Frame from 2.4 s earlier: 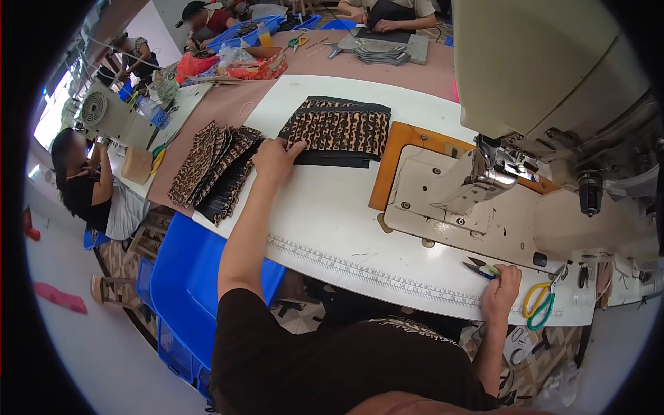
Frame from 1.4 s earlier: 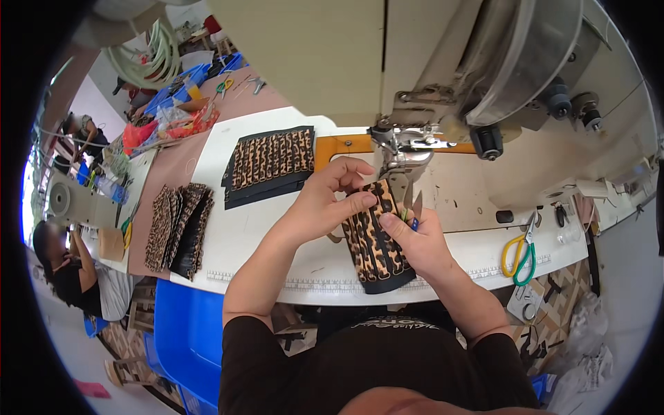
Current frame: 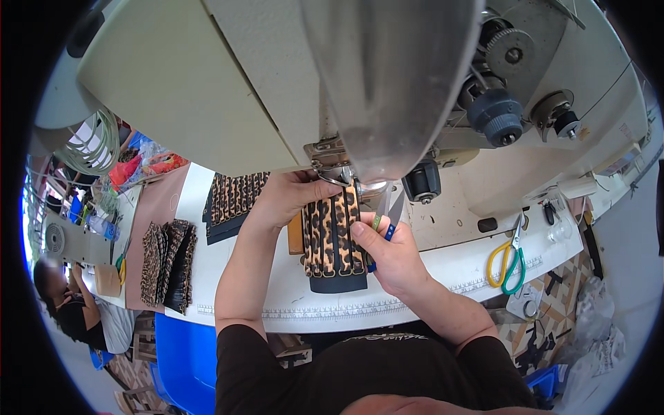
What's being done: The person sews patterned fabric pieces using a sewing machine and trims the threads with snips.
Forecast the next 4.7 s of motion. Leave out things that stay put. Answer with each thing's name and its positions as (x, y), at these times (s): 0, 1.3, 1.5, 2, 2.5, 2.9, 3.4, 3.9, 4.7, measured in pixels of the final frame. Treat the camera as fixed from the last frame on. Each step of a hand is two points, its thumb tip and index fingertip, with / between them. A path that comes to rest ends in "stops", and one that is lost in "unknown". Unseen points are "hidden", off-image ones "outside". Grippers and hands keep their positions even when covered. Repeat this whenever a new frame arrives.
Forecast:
leopard-print fabric piece with black elastic backing: (334, 237) (354, 202) (354, 198) (331, 198) (334, 212) (331, 218) (330, 216) (375, 223) (377, 204)
blue-handled thread snips: (387, 216) (411, 207) (424, 205) (462, 201) (389, 233) (384, 220) (371, 249) (387, 205) (415, 241)
left hand: (339, 187)/(340, 164) (344, 217)/(350, 207) (344, 207)/(350, 199) (322, 168)/(324, 156) (321, 169)/(325, 158) (325, 176)/(327, 174) (318, 182)/(329, 179) (354, 220)/(366, 214) (356, 228)/(361, 226)
right hand: (355, 226)/(342, 224) (387, 203)/(379, 200) (403, 174)/(419, 177) (438, 194)/(428, 196) (391, 211)/(373, 192) (399, 206)/(371, 181) (386, 228)/(363, 203) (403, 200)/(374, 179) (407, 232)/(404, 202)

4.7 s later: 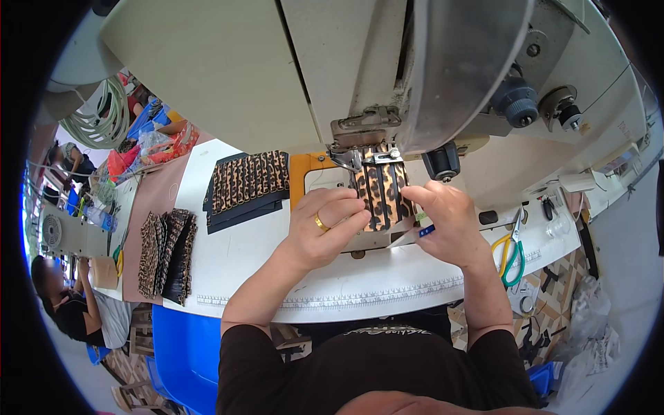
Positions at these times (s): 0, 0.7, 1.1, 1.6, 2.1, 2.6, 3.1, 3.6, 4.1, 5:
leopard-print fabric piece with black elastic backing: (381, 193) (385, 169) (399, 176) (372, 215) (347, 226) (346, 206) (357, 187) (361, 177) (364, 175) (333, 197)
blue-handled thread snips: (417, 231) (411, 190) (406, 216) (411, 204) (402, 207) (397, 213) (400, 207) hidden hidden (389, 209)
left hand: (359, 217)/(365, 215) (354, 186)/(355, 178) (360, 200)/(348, 187) (351, 184)/(347, 173) (343, 176)/(341, 169) (332, 174)/(327, 155) (350, 231)/(361, 224) (346, 200)/(355, 192) (349, 192)/(354, 186) (325, 153)/(326, 146)
right hand: (409, 222)/(407, 191) (415, 182)/(419, 171) (406, 207)/(409, 198) (394, 205)/(384, 199) (373, 212)/(362, 203) (369, 214)/(360, 205) (374, 205)/(372, 198) (413, 165)/(427, 168) (428, 182)/(425, 180) (402, 199)/(372, 167)

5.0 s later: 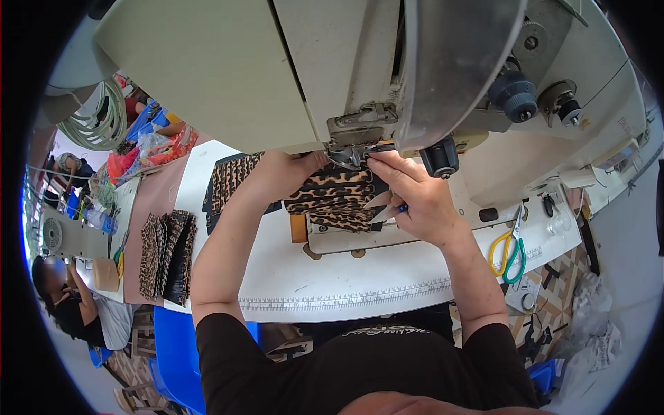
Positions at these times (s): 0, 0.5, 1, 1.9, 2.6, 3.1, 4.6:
leopard-print fabric piece with black elastic backing: (334, 195) (347, 207) (373, 207) (375, 188) (390, 169) (392, 191) (358, 220)
blue-handled thread snips: (390, 206) (401, 228) (403, 200) (409, 228) (408, 178) hidden (408, 221)
left hand: (325, 151)/(327, 145) (347, 188)/(348, 178) (365, 196)/(352, 183) (353, 196)/(346, 171) (339, 161)/(340, 161) (352, 147)/(352, 139) (342, 173)/(343, 162)
right hand: (403, 197)/(373, 165) (406, 214)/(387, 176) (408, 190)/(382, 165) (410, 215)/(403, 189) (410, 171)/(417, 161) (429, 160)/(442, 153) (383, 223)/(372, 213)

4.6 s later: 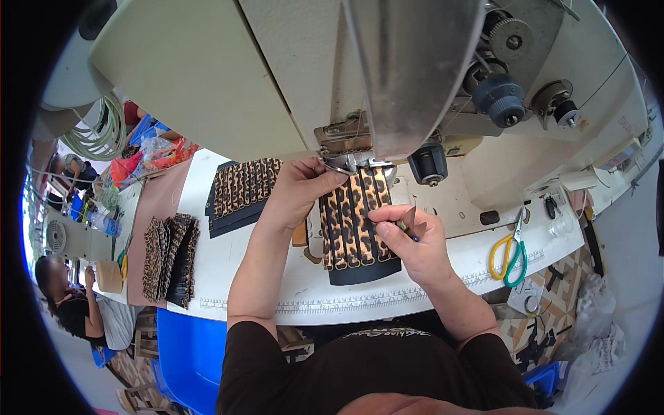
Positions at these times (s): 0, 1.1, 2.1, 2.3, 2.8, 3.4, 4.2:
leopard-print fabric piece with black elastic backing: (358, 223) (365, 187) (356, 173) (349, 171) (344, 200) (337, 202) (370, 203)
blue-handled thread snips: (408, 224) (413, 204) (430, 216) (397, 220) (390, 202) (404, 204) (401, 251)
left hand: (342, 177)/(343, 165) (350, 224)/(364, 216) (335, 178)/(343, 169) (318, 148)/(318, 132) (316, 160)/(325, 146) (329, 170)/(335, 151) (351, 189)/(338, 176)
right hand: (383, 226)/(372, 216) (386, 203)/(382, 195) (402, 201)/(401, 188) (388, 204)/(377, 185) (398, 191)/(375, 162) (400, 197)/(393, 165) (403, 239)/(396, 204)

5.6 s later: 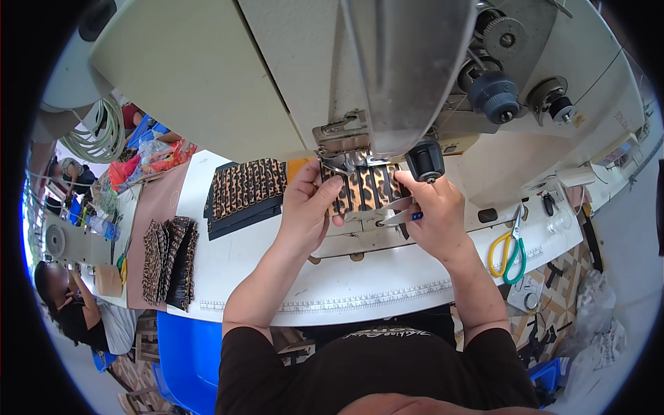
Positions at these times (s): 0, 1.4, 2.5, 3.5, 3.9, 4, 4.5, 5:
leopard-print fabric piece with black elastic backing: (365, 187) (382, 211) (381, 195) (376, 168) (368, 169) (365, 169) (342, 196) (343, 190)
blue-handled thread snips: (403, 212) (441, 210) (432, 205) (479, 186) (405, 216) (401, 214) (392, 208) (394, 199)
left hand: (337, 177)/(338, 161) (350, 182)/(347, 169) (372, 235)/(373, 219) (359, 196)/(365, 191) (329, 154)/(333, 148) (334, 138)/(338, 129) (321, 143)/(321, 131) (317, 136)/(320, 124)
right hand: (412, 203)/(402, 177) (413, 219)/(406, 206) (402, 212)/(401, 197) (438, 168)/(442, 161) (395, 198)/(391, 177) (398, 194)/(390, 173) (403, 197)/(381, 164) (401, 188)/(380, 155)

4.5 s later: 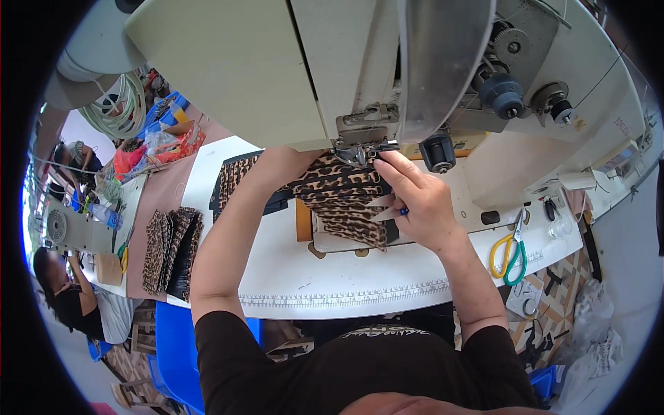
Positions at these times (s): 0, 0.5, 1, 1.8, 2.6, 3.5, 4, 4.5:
leopard-print fabric piece with black elastic backing: (342, 195) (343, 189) (355, 203) (370, 195) (368, 177) (404, 201) (384, 219) (379, 215)
blue-handled thread snips: (390, 209) (393, 200) (389, 220) (425, 199) (416, 203) (436, 209) (447, 213) (440, 210)
left hand: (324, 142)/(324, 131) (320, 136)/(324, 124) (348, 192)/(350, 177) (358, 194)/(354, 176) (350, 164)/(353, 157) (346, 111)/(360, 107) (359, 177)/(358, 171) (355, 171)/(356, 157)
right hand: (401, 198)/(381, 166) (400, 190)/(381, 157) (397, 210)/(387, 180) (406, 191)/(421, 161) (417, 195)/(415, 177) (450, 134)/(452, 135) (420, 223)/(408, 209) (414, 217)/(403, 203)

